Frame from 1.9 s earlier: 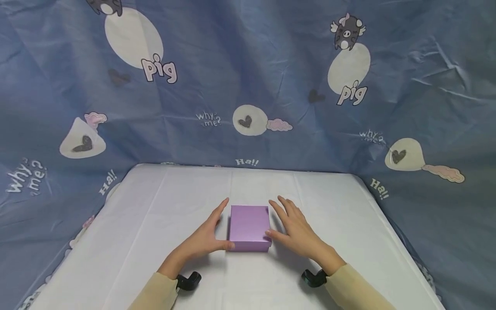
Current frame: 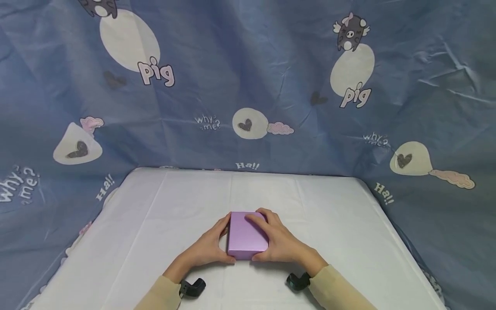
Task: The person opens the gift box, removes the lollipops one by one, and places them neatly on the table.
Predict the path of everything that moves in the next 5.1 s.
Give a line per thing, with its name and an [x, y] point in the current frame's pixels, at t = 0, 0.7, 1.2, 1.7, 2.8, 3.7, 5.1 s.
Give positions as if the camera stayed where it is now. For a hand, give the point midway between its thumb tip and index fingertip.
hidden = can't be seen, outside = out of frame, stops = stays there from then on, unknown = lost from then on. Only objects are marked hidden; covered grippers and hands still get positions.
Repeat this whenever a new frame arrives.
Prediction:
purple gift box lid: [248, 233] [249, 235] [249, 233] [251, 228] [246, 223] [226, 222] [198, 231]
left hand: [229, 235] [229, 237] [229, 236] [231, 237] [217, 214] [203, 221] [171, 220]
right hand: [244, 237] [244, 238] [244, 236] [245, 234] [241, 229] [238, 212] [216, 231]

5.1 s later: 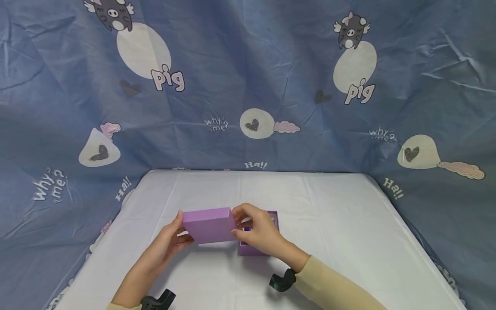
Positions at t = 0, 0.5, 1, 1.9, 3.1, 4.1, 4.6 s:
purple gift box lid: [210, 226] [205, 227] [192, 220] [186, 226] [182, 229] stops
left hand: [185, 216] [180, 222] [169, 219] [161, 225] [157, 222] stops
right hand: [227, 225] [222, 226] [215, 216] [203, 223] [194, 227] [194, 232] [193, 232]

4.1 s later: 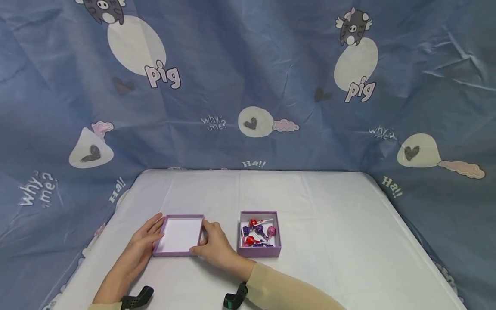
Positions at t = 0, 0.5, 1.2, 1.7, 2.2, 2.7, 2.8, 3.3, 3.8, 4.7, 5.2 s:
left hand: [157, 223] [156, 223] [155, 210] [187, 202] [217, 206] [230, 217] [231, 217] [235, 223] stops
right hand: [192, 234] [191, 235] [186, 234] [204, 221] [227, 212] [239, 217] [240, 218] [240, 225] [241, 230] [240, 233] [241, 227]

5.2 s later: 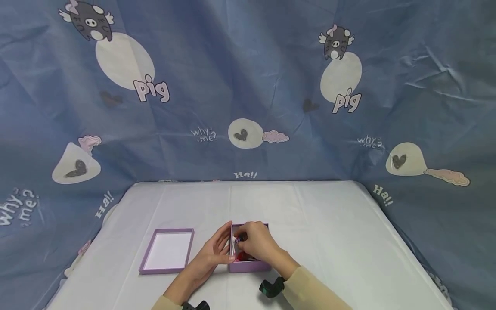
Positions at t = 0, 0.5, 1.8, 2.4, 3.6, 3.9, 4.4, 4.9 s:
purple lollipop: [238, 240] [242, 235] [257, 217] [276, 206] [293, 213] [293, 214] [295, 218] [296, 224]
right hand: [231, 240] [236, 235] [249, 215] [269, 205] [287, 210] [287, 212] [289, 216] [289, 220]

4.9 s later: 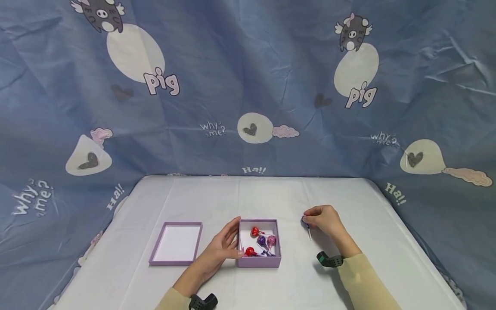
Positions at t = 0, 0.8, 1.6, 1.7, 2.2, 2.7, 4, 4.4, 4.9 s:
right hand: [298, 217] [300, 218] [300, 209] [297, 209] [281, 215] [265, 226] [255, 249] stops

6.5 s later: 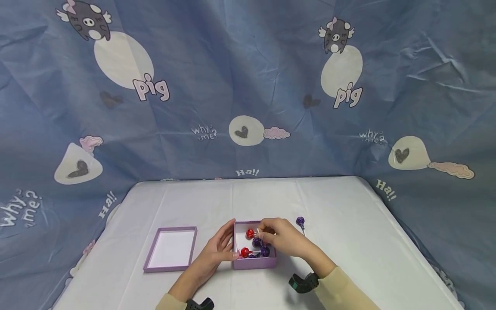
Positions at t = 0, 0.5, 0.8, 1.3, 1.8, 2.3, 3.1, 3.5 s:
purple lollipop: [265, 251] [264, 243] [266, 239] [266, 239] [265, 241] [268, 231] [274, 222] [275, 219]
right hand: [254, 236] [255, 227] [256, 224] [253, 229] [252, 235] [256, 233] [265, 225] [266, 221]

